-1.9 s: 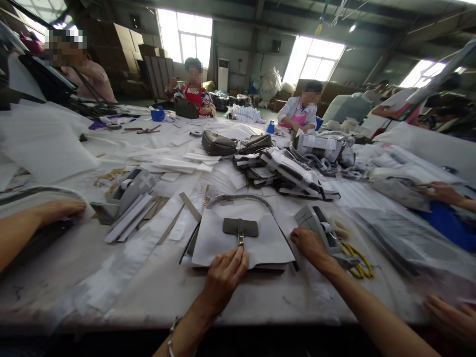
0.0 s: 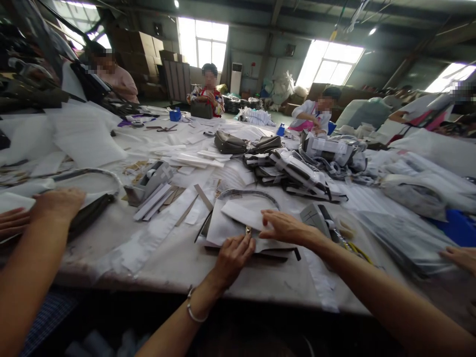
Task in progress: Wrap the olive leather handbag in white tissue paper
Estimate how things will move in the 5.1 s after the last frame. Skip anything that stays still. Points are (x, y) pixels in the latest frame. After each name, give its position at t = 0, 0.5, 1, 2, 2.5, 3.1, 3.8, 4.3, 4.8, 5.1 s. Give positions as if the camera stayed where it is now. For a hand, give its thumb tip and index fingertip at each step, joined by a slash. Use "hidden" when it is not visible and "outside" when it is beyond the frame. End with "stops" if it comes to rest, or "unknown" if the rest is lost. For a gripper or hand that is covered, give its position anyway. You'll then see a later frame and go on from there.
folded white padding sheet: (245, 215) (237, 230) (243, 232) (246, 237) (248, 232) (241, 225) (240, 226) (239, 225) (239, 224) (236, 220)
long white tissue strip: hidden hidden hidden hidden hidden (307, 246) (308, 241) (310, 243) (296, 246) (273, 257)
left hand: (249, 249)/(255, 241) (249, 250)/(254, 243) (250, 250)/(253, 246) (246, 256)/(252, 242) (244, 245)/(250, 235) (242, 231)/(247, 220) (231, 238)/(244, 229) (229, 237)/(243, 227) stops
right hand: (264, 236)/(264, 229) (262, 238)/(245, 228) (263, 243)/(247, 229) (259, 264)/(250, 238) (256, 248)/(250, 233) (254, 232)/(252, 230) (304, 252)/(295, 241) (303, 244)/(297, 235) (278, 257)/(281, 238) (259, 287)/(261, 260)

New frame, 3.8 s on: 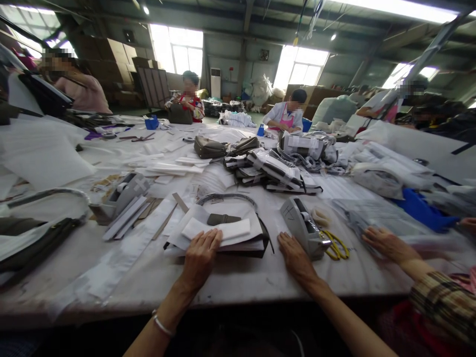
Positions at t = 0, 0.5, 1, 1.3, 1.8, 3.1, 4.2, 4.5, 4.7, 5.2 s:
folded white padding sheet: (218, 231) (217, 231) (217, 229) (214, 226) (225, 241) (221, 245) stops
long white tissue strip: (287, 236) (289, 237) (275, 243) (254, 257) (248, 217) (243, 215) (239, 232) (239, 233) (239, 234) (246, 235)
left hand: (210, 245)/(222, 234) (208, 245)/(221, 232) (207, 245)/(220, 231) (209, 243)/(219, 229) (223, 255)/(230, 243) (239, 275)/(233, 249) (226, 240)/(232, 230) (228, 242)/(235, 236) (231, 242)/(235, 233) (236, 245)/(233, 248)
right hand: (285, 247)/(277, 238) (283, 240)/(278, 231) (261, 257)/(262, 237) (244, 290)/(243, 263) (245, 228)/(243, 229) (238, 199)/(242, 198) (243, 229)/(243, 231) (245, 226)/(242, 223) (247, 229)/(235, 225) (256, 228)/(244, 229)

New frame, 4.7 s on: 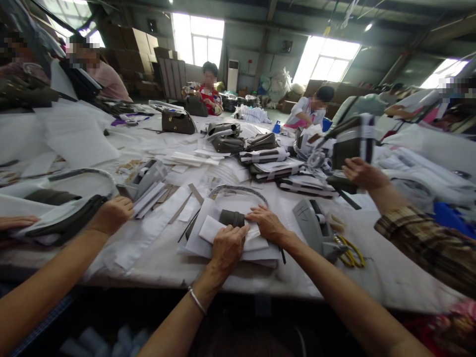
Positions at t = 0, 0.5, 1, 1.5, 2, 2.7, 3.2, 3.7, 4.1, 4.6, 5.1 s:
long white tissue strip: (252, 228) (259, 230) (257, 229) (255, 238) (258, 242) (258, 240) (261, 234) (262, 246) (262, 286) (258, 284) (259, 242)
left hand: (243, 234)/(248, 226) (248, 238)/(244, 241) (248, 238)/(245, 241) (247, 238)/(245, 241) (247, 241)/(249, 241) (256, 262)/(258, 253) (256, 261)/(257, 253) (253, 262)/(259, 253) (253, 259)/(261, 250) (255, 257)/(263, 251) (254, 261)/(257, 250)
right hand: (259, 224)/(247, 219) (268, 225)/(256, 223) (267, 223)/(256, 226) (260, 245)/(254, 250) (263, 261)/(249, 259) (251, 220)/(254, 223) (255, 252)/(251, 240) (270, 281)/(264, 271) (267, 293)/(254, 290) (263, 304)/(256, 308) (259, 244)/(256, 248)

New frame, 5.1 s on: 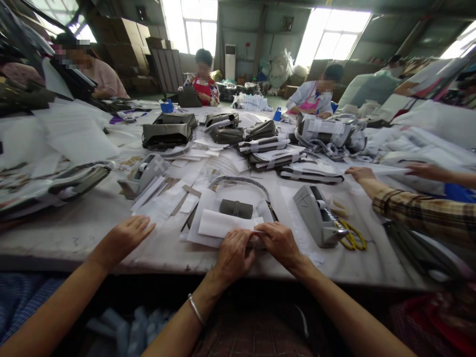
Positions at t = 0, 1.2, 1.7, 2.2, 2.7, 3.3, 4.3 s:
right hand: (257, 230)/(255, 234) (264, 215)/(269, 218) (331, 213)/(336, 222) (339, 215)/(340, 218) (333, 246)/(335, 252) (254, 229)/(256, 223) (251, 213)/(249, 201)

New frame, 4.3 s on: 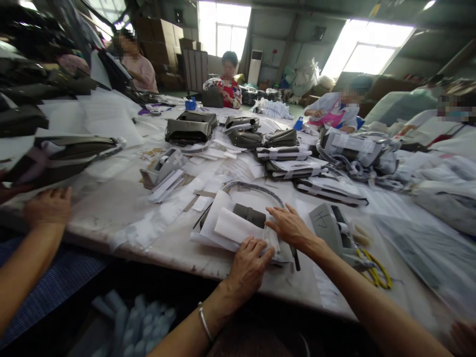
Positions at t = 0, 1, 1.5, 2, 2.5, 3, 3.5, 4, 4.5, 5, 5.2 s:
left hand: (264, 259)/(275, 249) (228, 250)/(232, 233) (220, 216)/(215, 209) (213, 218)/(214, 219) (213, 210)/(211, 205) (211, 209)/(214, 203) (219, 228)/(224, 222) (216, 240)/(221, 232) (244, 256)/(247, 246) (249, 256)/(247, 242) (244, 250)/(242, 244)
right hand: (265, 222)/(263, 209) (232, 244)/(230, 225) (235, 239)/(234, 221) (228, 247)/(227, 225) (240, 229)/(240, 213) (235, 233)/(235, 216) (229, 239)/(227, 224) (227, 245)/(227, 224) (238, 233)/(236, 215) (239, 229)/(236, 215) (235, 231)/(230, 219)

